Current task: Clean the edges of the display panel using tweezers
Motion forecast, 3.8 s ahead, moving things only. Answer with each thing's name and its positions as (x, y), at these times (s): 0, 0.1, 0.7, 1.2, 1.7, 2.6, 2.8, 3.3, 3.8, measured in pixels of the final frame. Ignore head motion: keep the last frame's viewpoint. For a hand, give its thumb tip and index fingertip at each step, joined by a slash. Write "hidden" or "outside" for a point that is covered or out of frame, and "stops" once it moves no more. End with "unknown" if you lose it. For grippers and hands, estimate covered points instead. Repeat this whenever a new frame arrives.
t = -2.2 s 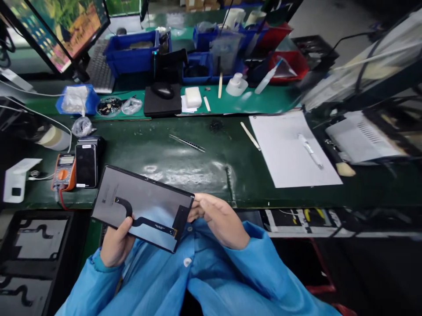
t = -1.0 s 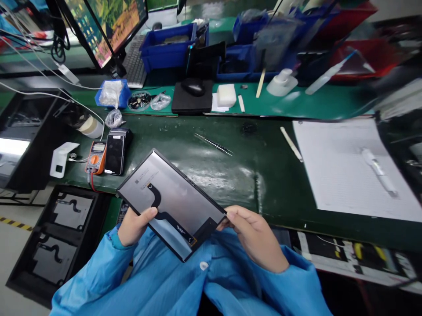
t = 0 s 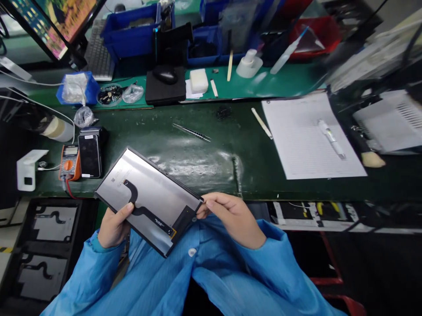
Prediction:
display panel with black flex cable: (148, 201) (148, 201) (151, 200) (148, 203) (146, 207) (144, 206) (147, 210) (156, 203) (158, 203)
left hand: (134, 202)/(129, 194) (134, 202)/(130, 194) (129, 206)/(139, 192) (124, 206)/(134, 190) (125, 205)/(134, 191) (127, 200)/(130, 195) (131, 203)/(133, 197) (145, 209)/(143, 200) (149, 210)/(145, 200)
right hand: (204, 201)/(197, 206) (204, 201)/(197, 206) (189, 210)/(194, 214) (187, 215)/(196, 225) (194, 219)/(198, 227) (194, 213)/(192, 220) (185, 215)/(180, 204) (181, 214)/(177, 203) (190, 212)/(179, 208)

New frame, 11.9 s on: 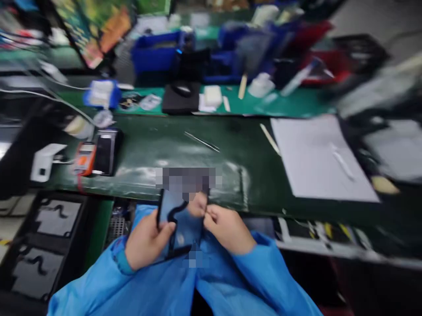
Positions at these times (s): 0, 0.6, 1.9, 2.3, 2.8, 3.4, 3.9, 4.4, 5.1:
display panel with black flex cable: (183, 213) (182, 213) (184, 221) (183, 221) (185, 220) (185, 219) (185, 214) (170, 215) (168, 203)
metal tweezers: (202, 142) (202, 142) (202, 142) (202, 142) (202, 142) (202, 142) (202, 142) (204, 143) (278, 198)
left hand: (175, 222)/(174, 218) (174, 212)/(168, 203) (181, 223)/(173, 212) (181, 225)/(172, 210) (182, 223)/(172, 209) (182, 223)/(173, 205) (179, 218)/(173, 206) (164, 210)/(159, 205) (159, 205)/(156, 198)
right hand: (208, 216)/(215, 226) (211, 218)/(205, 225) (214, 222)/(222, 232) (215, 224)/(219, 233) (216, 224)/(218, 234) (217, 224)/(219, 232) (217, 223)/(210, 229) (213, 153)/(211, 145) (262, 200)/(245, 193)

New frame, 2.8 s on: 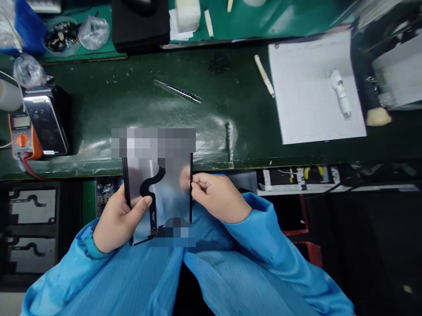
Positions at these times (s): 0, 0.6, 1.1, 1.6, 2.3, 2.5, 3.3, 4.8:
display panel with black flex cable: (158, 190) (159, 189) (157, 184) (138, 189) (133, 177) (137, 177) (132, 180) (139, 184)
metal tweezers: (178, 90) (178, 90) (178, 90) (181, 96) (260, 146) (257, 168) (199, 175) (191, 166)
left hand: (151, 195)/(143, 181) (152, 195)/(144, 177) (149, 190)/(145, 177) (124, 186)/(126, 180) (119, 182)/(121, 173) (123, 184)/(123, 176) (123, 192)/(118, 183) (114, 189)/(123, 174)
right hand: (194, 186)/(196, 196) (196, 186)/(197, 193) (194, 186)/(186, 194) (185, 103)/(183, 92) (242, 150)/(222, 147) (220, 168)/(216, 167) (199, 179)/(182, 166) (198, 180)/(182, 166)

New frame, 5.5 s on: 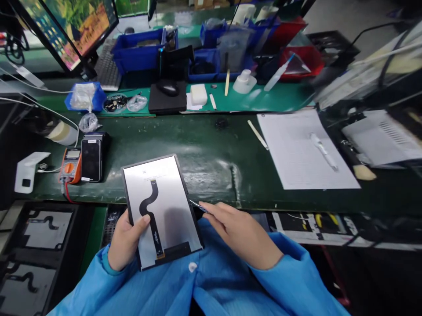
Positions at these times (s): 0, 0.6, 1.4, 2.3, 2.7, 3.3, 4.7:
metal tweezers: (204, 209) (206, 212) (205, 211) (209, 214) stops
right hand: (208, 212)/(197, 205) (208, 211)/(199, 204) (206, 212)/(201, 208) (206, 214)/(201, 212) (206, 217)/(202, 217) (211, 213)/(203, 212) (213, 215)/(204, 211)

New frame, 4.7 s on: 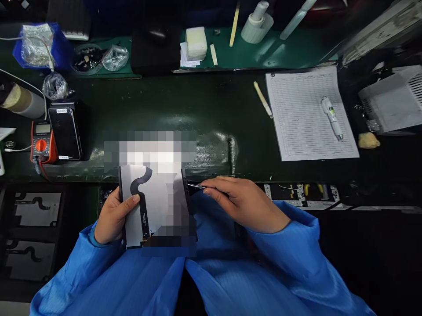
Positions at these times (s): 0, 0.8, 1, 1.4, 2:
metal tweezers: (204, 188) (204, 190) (207, 192) (204, 190) (212, 187)

